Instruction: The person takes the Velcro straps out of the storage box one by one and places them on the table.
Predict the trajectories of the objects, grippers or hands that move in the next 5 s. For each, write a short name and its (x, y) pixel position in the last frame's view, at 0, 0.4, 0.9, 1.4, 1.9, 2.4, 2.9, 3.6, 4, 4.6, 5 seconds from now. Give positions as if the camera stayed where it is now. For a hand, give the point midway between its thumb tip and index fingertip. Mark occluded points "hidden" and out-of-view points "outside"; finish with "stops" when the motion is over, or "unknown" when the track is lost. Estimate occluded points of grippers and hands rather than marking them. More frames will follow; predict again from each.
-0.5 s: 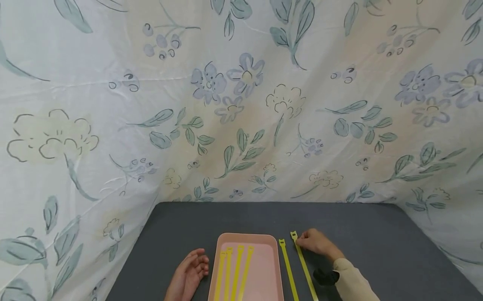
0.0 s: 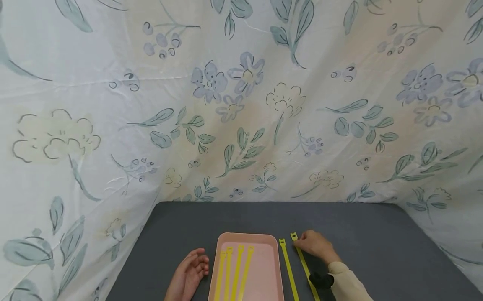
right hand: (302, 247) (303, 248) (295, 225) (272, 201) (255, 202) (240, 221) (238, 231) (241, 249) (242, 254) (243, 259) (243, 259)

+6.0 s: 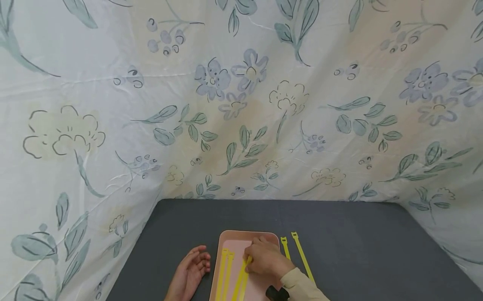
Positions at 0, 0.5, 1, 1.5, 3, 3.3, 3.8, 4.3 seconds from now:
yellow Velcro strap: (245, 275) (246, 275) (245, 276) (245, 275) (245, 276) (245, 276) (246, 273) (245, 263)
right hand: (247, 269) (248, 267) (246, 256) (246, 265) (246, 262) (246, 259) (248, 249) (249, 240)

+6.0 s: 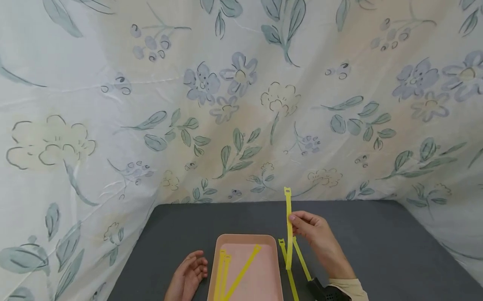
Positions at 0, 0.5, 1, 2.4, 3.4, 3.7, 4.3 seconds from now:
yellow Velcro strap: (290, 228) (307, 224) (314, 232) (316, 258) (315, 261) stops
right hand: (289, 218) (307, 214) (311, 221) (312, 247) (313, 252) (306, 237) (273, 223)

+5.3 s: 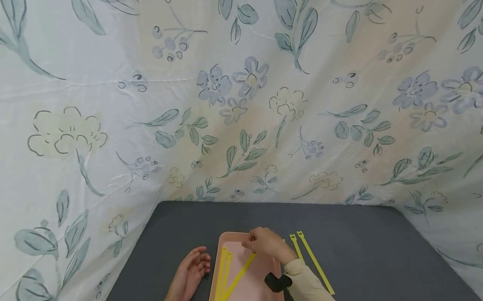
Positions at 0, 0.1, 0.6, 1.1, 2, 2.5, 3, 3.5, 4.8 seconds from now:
yellow Velcro strap: (243, 271) (243, 271) (243, 274) (252, 279) (262, 273) (264, 274) (262, 271) (253, 263) (265, 230)
right hand: (248, 250) (249, 251) (251, 258) (257, 259) (259, 257) (260, 258) (260, 256) (252, 242) (268, 214)

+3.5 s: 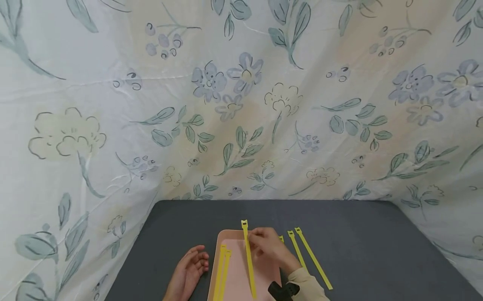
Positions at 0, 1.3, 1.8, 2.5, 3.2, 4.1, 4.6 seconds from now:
yellow Velcro strap: (249, 259) (260, 226) (271, 222) (304, 220) (320, 231) (344, 241) (333, 249)
left hand: (202, 247) (205, 248) (219, 263) stops
right hand: (248, 238) (263, 210) (274, 205) (307, 203) (323, 214) (336, 221) (326, 233)

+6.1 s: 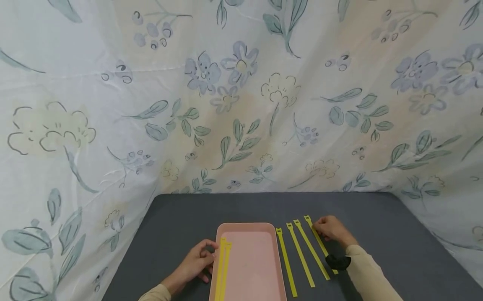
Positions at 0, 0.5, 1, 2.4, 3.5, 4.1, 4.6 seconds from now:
yellow Velcro strap: (225, 271) (225, 271) (225, 271) (230, 269) (250, 269) (247, 261) (252, 254)
right hand: (317, 229) (295, 216) (258, 222) (237, 256) (246, 259) (244, 248) (247, 235)

